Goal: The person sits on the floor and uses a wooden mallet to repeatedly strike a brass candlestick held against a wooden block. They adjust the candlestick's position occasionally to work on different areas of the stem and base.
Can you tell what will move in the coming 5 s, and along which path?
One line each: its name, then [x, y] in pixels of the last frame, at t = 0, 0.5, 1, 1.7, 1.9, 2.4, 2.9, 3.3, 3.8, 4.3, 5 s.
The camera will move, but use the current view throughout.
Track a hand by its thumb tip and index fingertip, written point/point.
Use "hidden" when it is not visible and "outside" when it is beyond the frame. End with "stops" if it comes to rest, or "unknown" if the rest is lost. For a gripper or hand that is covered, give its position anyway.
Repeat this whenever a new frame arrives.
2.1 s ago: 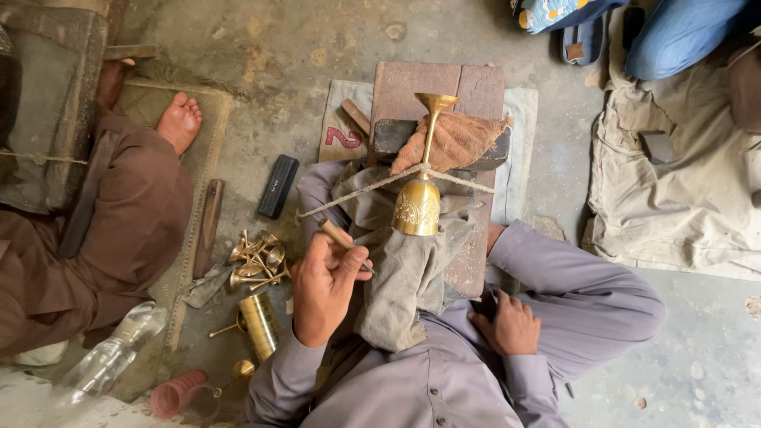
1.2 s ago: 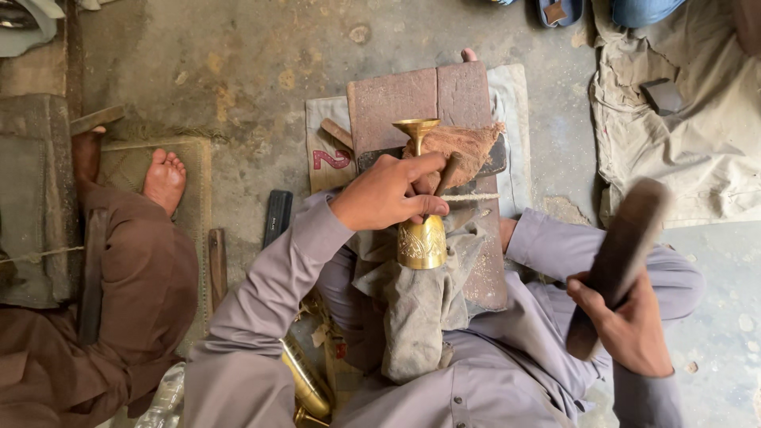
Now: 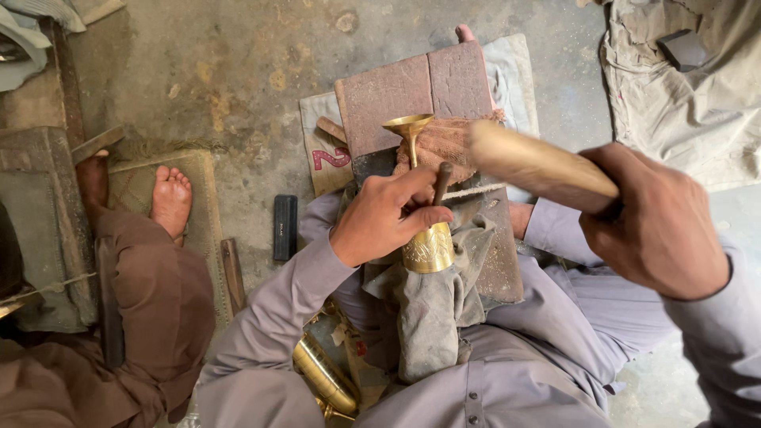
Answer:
wooden mallet stick: [583, 188] [609, 229] [569, 289] [632, 284] [632, 233] [580, 185] [568, 162] [556, 108] [637, 190] [604, 231] [585, 275]
small engraving chisel: [440, 188] [471, 211] [479, 250] [460, 241] [453, 220] [449, 208] [432, 204] [413, 204] [445, 203] [454, 221] [455, 250]
left hand: [451, 217]/[430, 190] [463, 234]/[475, 201] [458, 251]/[479, 240] [433, 235]/[475, 233] [439, 229]/[463, 210] [447, 230]/[450, 198] [439, 228]/[429, 193] [425, 228]/[408, 208] [444, 235]/[452, 190] [449, 243]/[455, 214] [430, 245]/[458, 241]
right hand: [592, 210]/[586, 165] [600, 245]/[611, 209] [546, 286]/[579, 278] [578, 261]/[591, 264] [567, 243]/[607, 219] [590, 203]/[590, 169] [585, 168]/[566, 151] [545, 156]/[560, 122] [611, 224]/[655, 205] [603, 252]/[611, 220] [589, 260]/[590, 242]

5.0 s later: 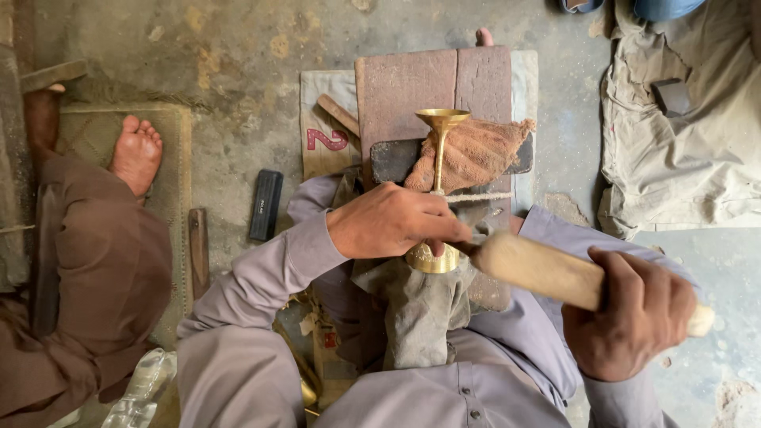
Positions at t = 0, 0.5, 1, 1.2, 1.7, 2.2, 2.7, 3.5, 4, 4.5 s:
wooden mallet stick: [589, 283] [595, 254] [592, 227] [591, 215] [602, 226] [637, 209] [636, 211] [612, 244] [599, 251] [595, 229]
small engraving chisel: [461, 246] [426, 174] [470, 195] [471, 201] [473, 201] [472, 204] [471, 206] [467, 206] [471, 203] [473, 195]
left hand: [435, 239]/[468, 238] [440, 197]/[433, 175] [466, 225]/[473, 183] [464, 228]/[474, 188] [467, 230]/[470, 194] [466, 231]/[470, 196] [465, 234]/[466, 200] [460, 234]/[458, 203] [467, 231]/[471, 198] [468, 228]/[455, 196]
right hand: [591, 268]/[599, 251] [555, 287]/[604, 276] [575, 273]/[597, 221] [587, 253]/[612, 205] [595, 250]/[618, 202] [603, 253]/[636, 219] [606, 260]/[642, 219] [616, 266]/[621, 218] [608, 267]/[613, 225] [603, 254]/[614, 207]

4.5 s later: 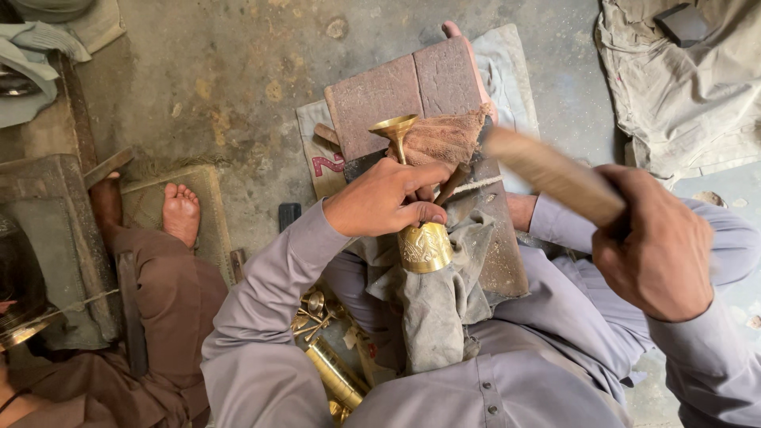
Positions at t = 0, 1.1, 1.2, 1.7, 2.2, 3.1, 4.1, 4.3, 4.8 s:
wooden mallet stick: [589, 199] [588, 220] [623, 208] [596, 216] [575, 171] [611, 86] [568, 149] [569, 125] [583, 139]
small engraving chisel: [449, 188] [460, 205] [464, 210] [460, 216] [423, 180] [424, 181] [427, 190] stops
left hand: [449, 222]/[434, 192] [450, 228]/[463, 197] [446, 222]/[474, 203] [427, 218]/[467, 211] [434, 207]/[421, 180] [435, 206]/[420, 183] [435, 217]/[418, 190] stops
right hand: [604, 223]/[602, 170] [607, 242]/[606, 201] [582, 230]/[618, 205] [574, 236]/[600, 198] [583, 195]/[597, 155] [568, 150]/[572, 118] [593, 148]/[581, 130] [583, 159]/[585, 118] [603, 156]/[598, 114]

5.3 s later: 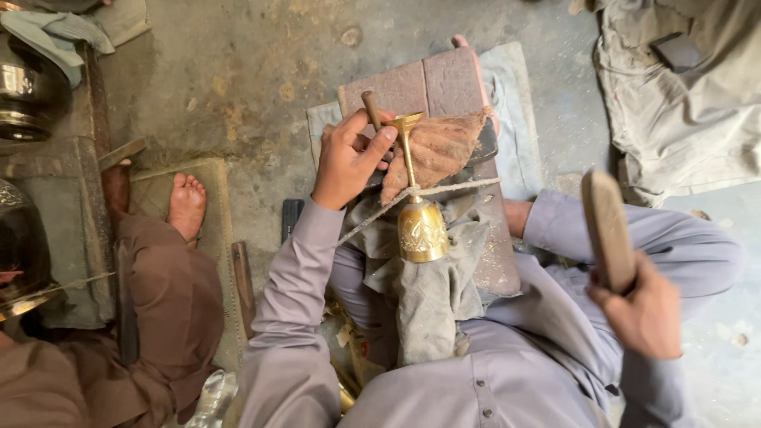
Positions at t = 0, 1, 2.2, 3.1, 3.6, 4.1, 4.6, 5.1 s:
wooden mallet stick: [612, 244] [619, 164] [480, 109] [490, 127] [514, 122] [580, 140] [580, 168] [562, 93]
small engraving chisel: [376, 119] [388, 193] [392, 184] [389, 207] [401, 194] [440, 176] [425, 159] [427, 163]
goblet-shaped brass candlestick: [414, 190] [395, 189] stops
left hand: [393, 127]/[392, 118] [411, 202]/[389, 192] [411, 188]/[390, 191] [409, 205]/[393, 209] [419, 203]/[396, 188] [445, 198]/[438, 170] [434, 181]/[418, 165] [436, 190]/[420, 160]
right hand: [589, 284]/[609, 259] [585, 213]/[603, 186] [515, 99]/[516, 90] [547, 115]/[514, 106] [527, 104]/[536, 93] [594, 151]/[578, 126] [596, 192]/[594, 167] [556, 152]/[567, 112]

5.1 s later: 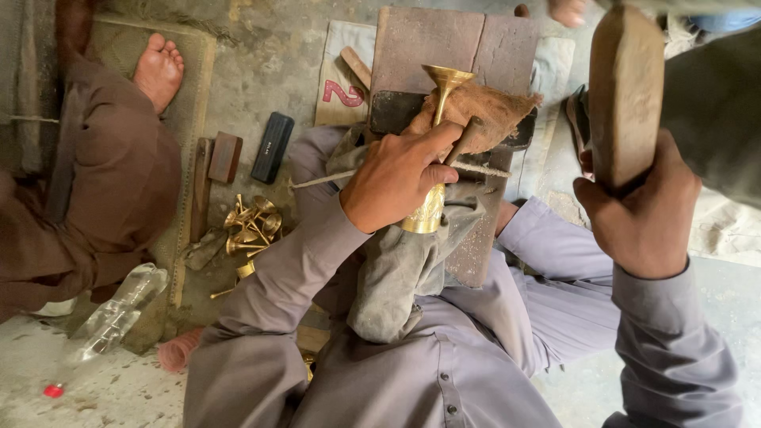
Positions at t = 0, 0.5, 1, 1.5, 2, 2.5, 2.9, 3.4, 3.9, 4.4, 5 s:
wooden mallet stick: [625, 125] [616, 127] [583, 102] [589, 148] [602, 154] [610, 182] [625, 195] [634, 144] [578, 162] [558, 88] [627, 103]
small engraving chisel: [460, 144] [467, 147] [443, 153] [410, 187] [429, 179] [480, 173] [459, 175] [444, 162] [431, 163] [418, 164] [467, 142]
left hand: [458, 176]/[454, 138] [461, 177]/[459, 140] [455, 179]/[438, 146] [434, 194]/[410, 198] [448, 191]/[427, 184] [472, 197]/[472, 171] [467, 196]/[448, 174] [458, 188]/[446, 150] [435, 183]/[404, 148] [446, 173]/[421, 180] [475, 172]/[462, 133]
right hand: [592, 180]/[620, 145] [624, 171]/[635, 144] [612, 133]/[606, 107] [525, 118]/[547, 110] [619, 120]/[617, 112] [625, 204]/[626, 175] [638, 208]/[632, 171] [644, 172]/[668, 143] [610, 159]/[596, 131] [610, 108]/[580, 51] [667, 111]/[656, 74]

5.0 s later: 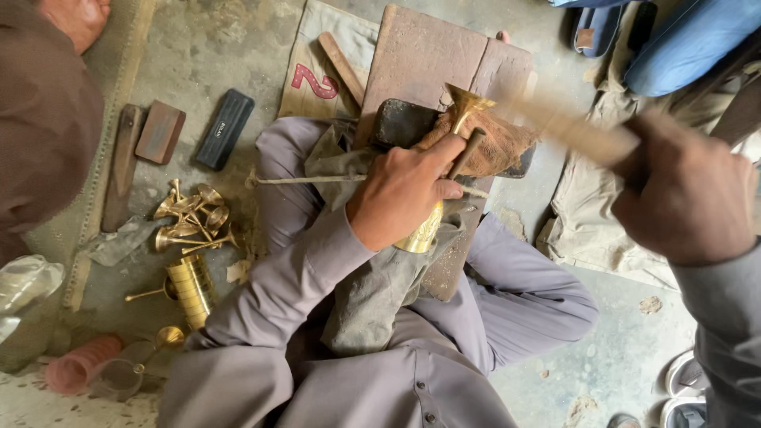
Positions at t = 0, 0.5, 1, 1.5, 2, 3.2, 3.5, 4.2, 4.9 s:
wooden mallet stick: [606, 145] [594, 209] [618, 197] [583, 133] [539, 176] [545, 39] [543, 81] [670, 112] [588, 114]
small engraving chisel: [464, 156] [501, 180] [506, 183] [454, 160] hidden [408, 171] [406, 161] [460, 153] [457, 154]
left hand: [467, 186]/[460, 146] [478, 203]/[491, 172] [479, 200]/[493, 176] [464, 193]/[452, 150] [416, 191]/[411, 177] [425, 187]/[407, 186] [426, 178]/[407, 171] [465, 188]/[460, 147] [459, 190]/[456, 142]
right hand: [639, 159]/[634, 126] [597, 233]/[607, 208] [584, 226]/[603, 199] [629, 130]/[615, 101] [589, 177]/[568, 129] [553, 82]/[525, 48] [591, 101]/[557, 59] [693, 165]/[689, 133] [620, 122]/[601, 92]

